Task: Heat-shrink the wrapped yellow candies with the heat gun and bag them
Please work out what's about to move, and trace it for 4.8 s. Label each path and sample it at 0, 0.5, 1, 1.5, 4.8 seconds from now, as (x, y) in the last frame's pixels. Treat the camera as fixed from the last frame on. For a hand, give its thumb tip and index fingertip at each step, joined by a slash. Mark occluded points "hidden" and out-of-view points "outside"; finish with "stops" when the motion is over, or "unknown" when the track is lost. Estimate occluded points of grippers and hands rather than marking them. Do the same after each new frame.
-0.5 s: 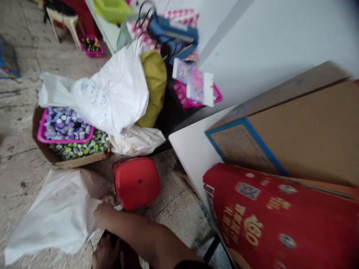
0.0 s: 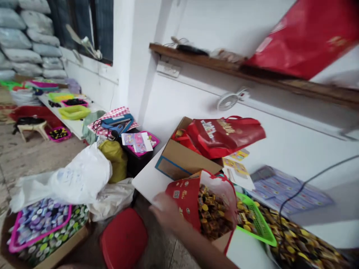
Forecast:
glossy dark red gift bag: (224, 134) (224, 130) (307, 118) (287, 150) hidden
bright red tote bag with white lining: (184, 139) (184, 139) (184, 139) (184, 139) (145, 187)
large cardboard box of yellow packs: (188, 153) (188, 153) (194, 139) (195, 138) (216, 149)
right hand: (177, 212)/(177, 209) (264, 137)/(266, 140) outside (336, 166)/(337, 168) (202, 162)/(204, 167)

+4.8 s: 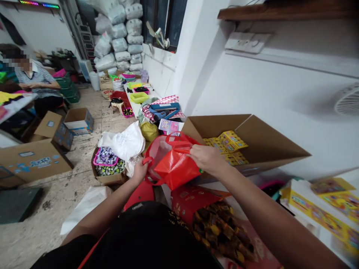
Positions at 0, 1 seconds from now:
right hand: (216, 155)/(218, 162) (180, 157)/(180, 159)

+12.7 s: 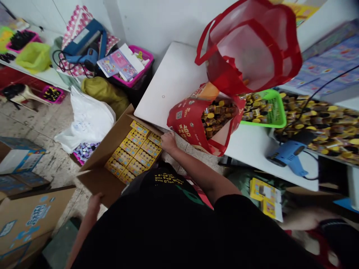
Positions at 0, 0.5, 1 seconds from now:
large cardboard box of yellow packs: (123, 158) (131, 154) (131, 154)

